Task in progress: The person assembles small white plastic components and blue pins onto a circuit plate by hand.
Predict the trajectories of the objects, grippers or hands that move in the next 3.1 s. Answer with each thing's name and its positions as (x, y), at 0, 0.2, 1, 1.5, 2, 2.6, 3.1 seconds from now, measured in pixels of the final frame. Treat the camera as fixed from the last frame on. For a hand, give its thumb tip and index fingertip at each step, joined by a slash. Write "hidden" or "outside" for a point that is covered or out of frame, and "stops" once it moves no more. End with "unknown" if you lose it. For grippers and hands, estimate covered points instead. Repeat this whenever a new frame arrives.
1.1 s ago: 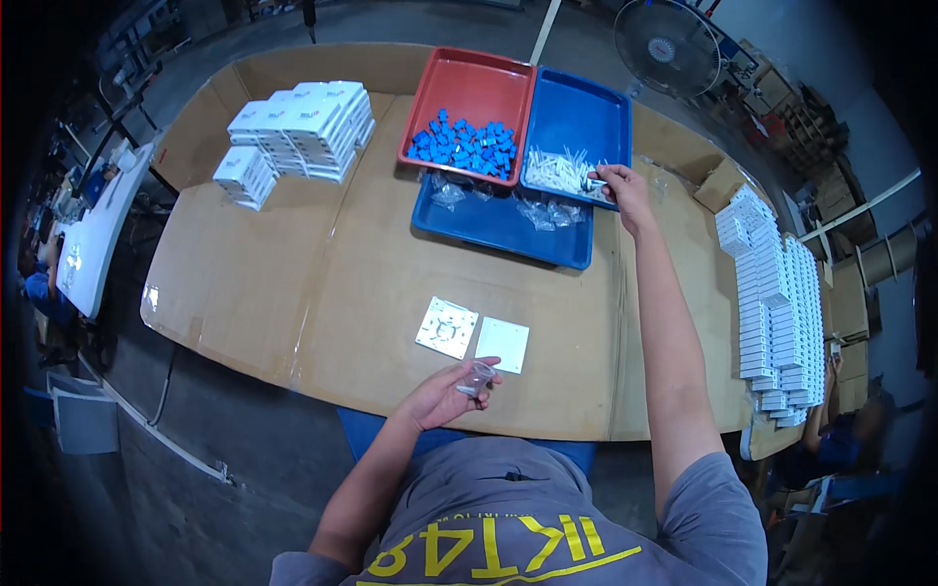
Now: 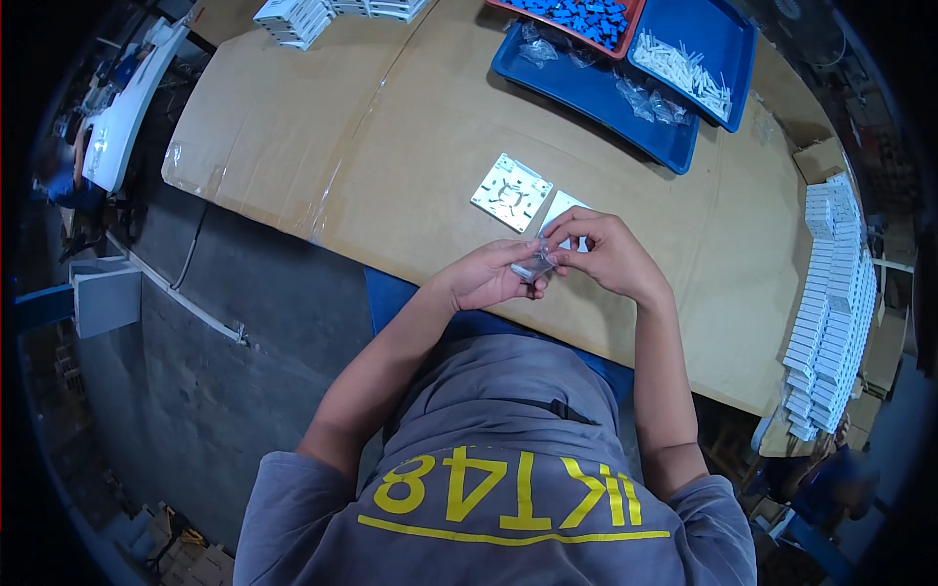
small white plastic peg: (558, 237) (521, 272) (520, 272) (519, 272) (518, 272) (517, 270) (516, 263)
right hand: (555, 253)/(551, 247) (548, 260)/(541, 253) (530, 266)/(526, 271) (669, 97)/(667, 86) (670, 74)/(664, 70) (661, 73)/(664, 73) (684, 99)/(675, 92)

